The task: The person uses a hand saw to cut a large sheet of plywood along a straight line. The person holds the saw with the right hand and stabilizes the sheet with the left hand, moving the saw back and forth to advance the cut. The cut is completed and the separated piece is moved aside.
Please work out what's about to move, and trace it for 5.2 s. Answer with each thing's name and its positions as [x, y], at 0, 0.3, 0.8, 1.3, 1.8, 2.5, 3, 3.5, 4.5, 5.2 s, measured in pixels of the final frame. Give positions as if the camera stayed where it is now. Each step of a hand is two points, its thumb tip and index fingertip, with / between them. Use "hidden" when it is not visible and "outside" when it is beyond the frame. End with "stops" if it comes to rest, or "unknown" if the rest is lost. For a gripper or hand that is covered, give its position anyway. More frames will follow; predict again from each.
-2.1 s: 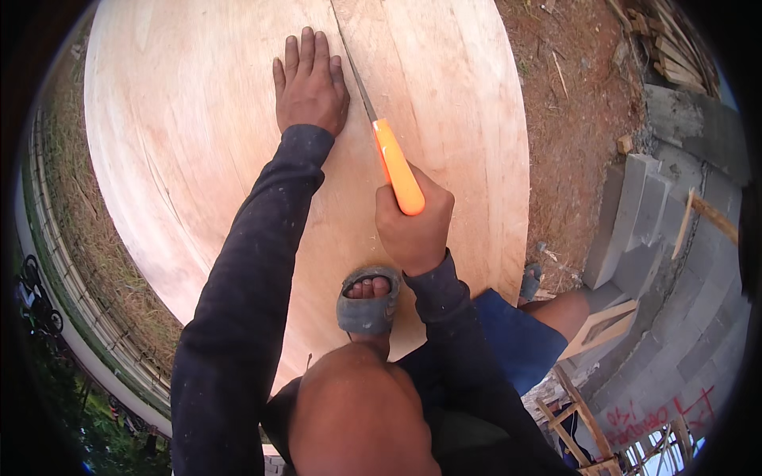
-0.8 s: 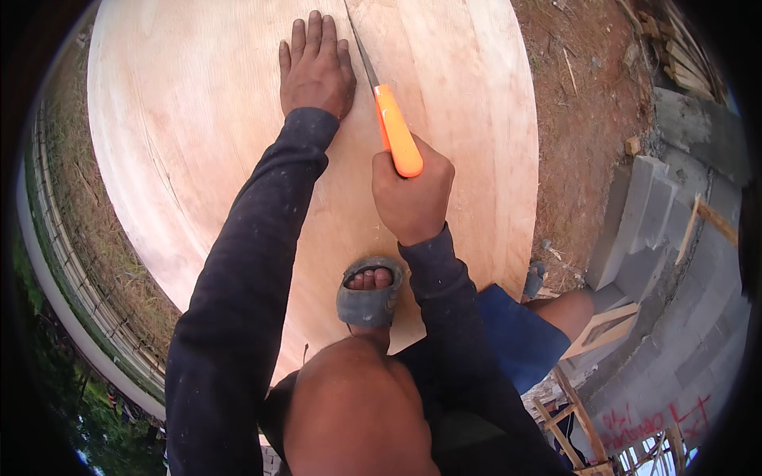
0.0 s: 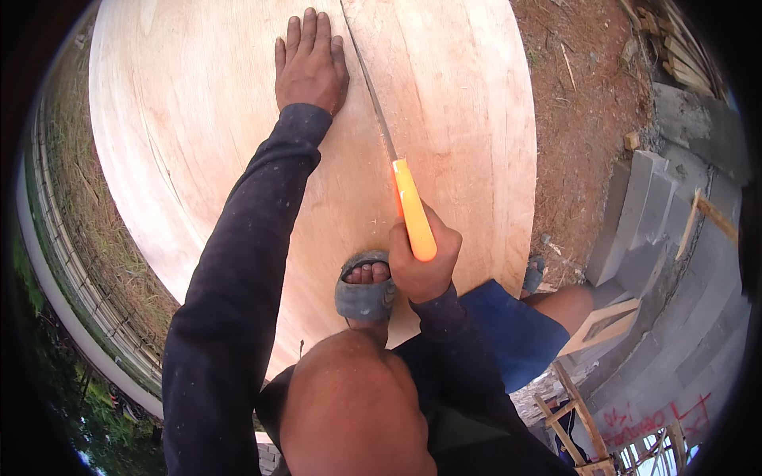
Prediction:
hand saw with orange handle: [396, 163] [410, 225] [425, 304] [423, 275] [399, 166] [423, 273] [396, 153] [406, 177] [425, 290] [397, 158]
right hand: [403, 218]/[401, 200] [418, 273]/[416, 251] [432, 341]/[435, 323] [427, 321]/[432, 301] [402, 229]/[413, 187] [431, 319]/[432, 300] [401, 214]/[400, 208] [408, 233]/[407, 224] [433, 332]/[433, 317] [403, 211]/[401, 202]

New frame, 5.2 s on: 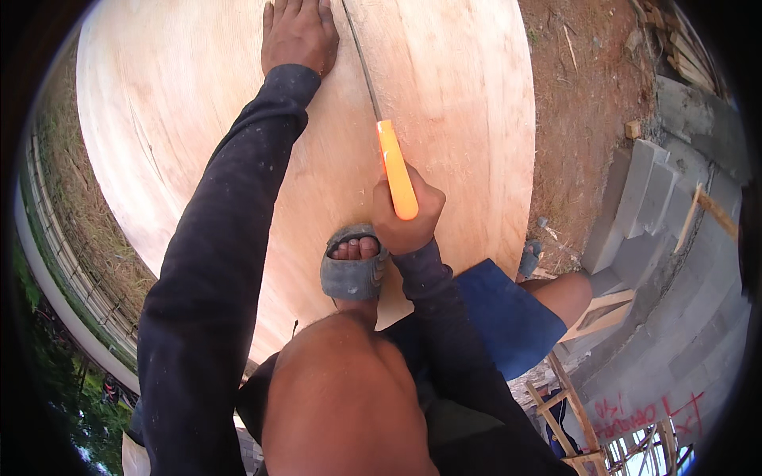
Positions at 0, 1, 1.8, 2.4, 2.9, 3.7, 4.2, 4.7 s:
hand saw with orange handle: [383, 124] [412, 251] [426, 314] [427, 303] [433, 327] [396, 150] [390, 155] [383, 154]
right hand: [390, 180]/[387, 171] [404, 301]/[428, 250] [435, 351]/[440, 320] [438, 355]/[443, 323] [439, 359]/[445, 330] [409, 245]/[412, 198] [399, 239]/[405, 196] [394, 239]/[401, 193]

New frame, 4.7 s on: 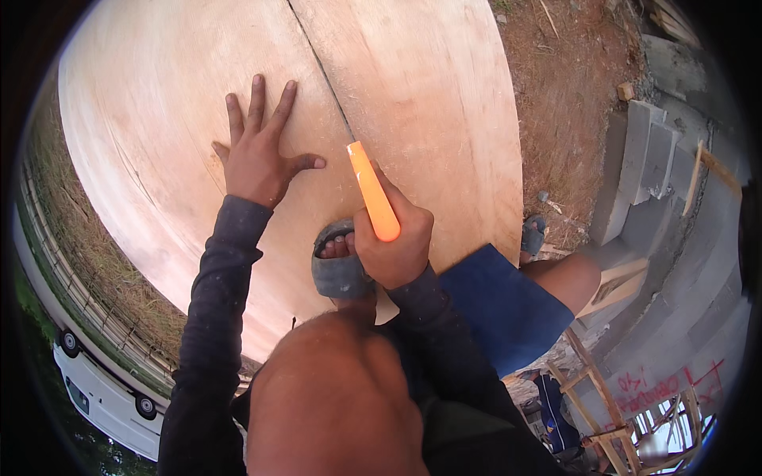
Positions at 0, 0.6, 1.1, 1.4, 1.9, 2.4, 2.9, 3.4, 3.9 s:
hand saw with orange handle: [354, 145] [367, 202] [367, 199] [368, 200] [366, 191] [367, 187] [367, 184] [373, 193] [395, 280]
right hand: [377, 232]/[378, 183] [381, 272]/[391, 227] [377, 267]/[390, 226] [374, 263]/[385, 221] [374, 260]/[384, 216] [377, 248]/[386, 206] [379, 250]/[391, 207] [390, 255]/[396, 213] [409, 323]/[412, 292]

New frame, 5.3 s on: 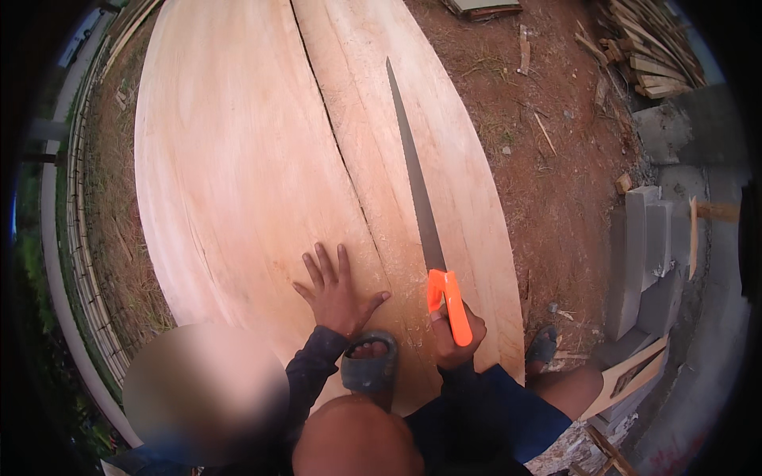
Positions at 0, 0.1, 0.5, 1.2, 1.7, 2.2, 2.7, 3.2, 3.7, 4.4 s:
hand saw with orange handle: [427, 226] [444, 221] [423, 220] [492, 234] [513, 282] [513, 320] [476, 363] [461, 386] [464, 403] [424, 324]
left hand: [387, 296]/[335, 246] [391, 303]/[334, 248] [385, 315]/[322, 257] [375, 309]/[319, 241] [369, 300]/[319, 231] [359, 292]/[302, 226] [380, 296]/[340, 265] [409, 321]/[357, 269] [405, 334]/[358, 274] unknown
right hand: [440, 319]/[443, 305] [443, 316]/[449, 298] [453, 291]/[450, 275] [521, 304]/[521, 304] [536, 354]/[527, 338] [526, 388]/[527, 388] [493, 412]/[495, 392] [477, 435]/[480, 412] [487, 455]/[487, 432] [439, 377]/[438, 347]

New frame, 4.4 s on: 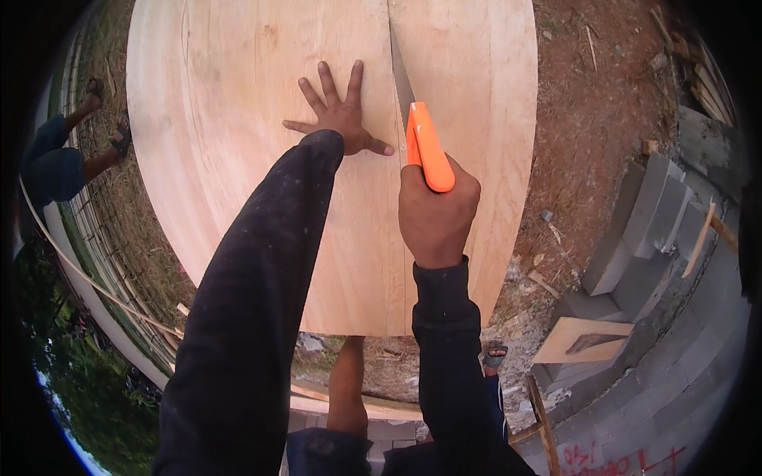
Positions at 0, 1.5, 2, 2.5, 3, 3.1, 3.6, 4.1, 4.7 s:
hand saw with orange handle: [413, 105] [403, 200] [400, 203] [406, 229] [408, 247] [400, 105] [401, 111] [395, 117] [407, 78]
right hand: [413, 187]/[423, 148] [401, 249]/[405, 221] [398, 246]/[411, 210] [404, 263]/[414, 226] [409, 280]/[411, 255] [399, 167]/[401, 159] [401, 171]/[408, 158] [399, 177]/[403, 177] [397, 147]/[403, 141]

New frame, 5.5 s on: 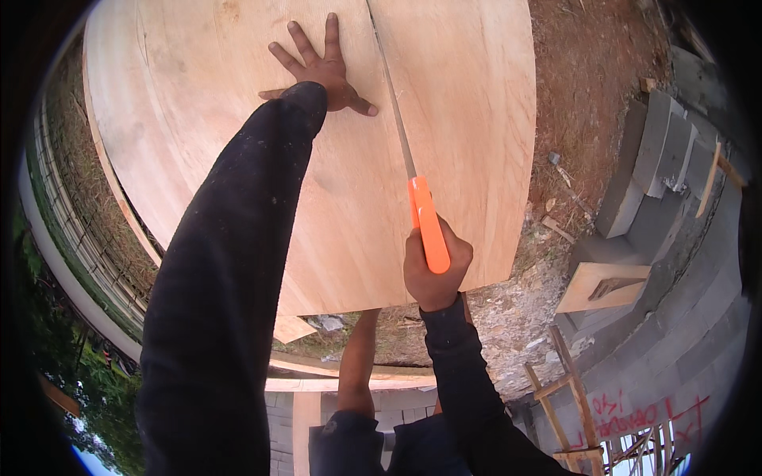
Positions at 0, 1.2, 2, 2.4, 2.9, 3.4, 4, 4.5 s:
hand saw with orange handle: [412, 173] [405, 147] [392, 34] [408, 169] [409, 117] [399, 85] [414, 180] [425, 222]
right hand: [419, 210]/[417, 191] [414, 207]/[417, 189] [401, 125]/[403, 130] [410, 217]/[416, 182] [414, 173]/[417, 174] [410, 153]/[416, 156] [422, 233]/[421, 210] [431, 265]/[433, 239]

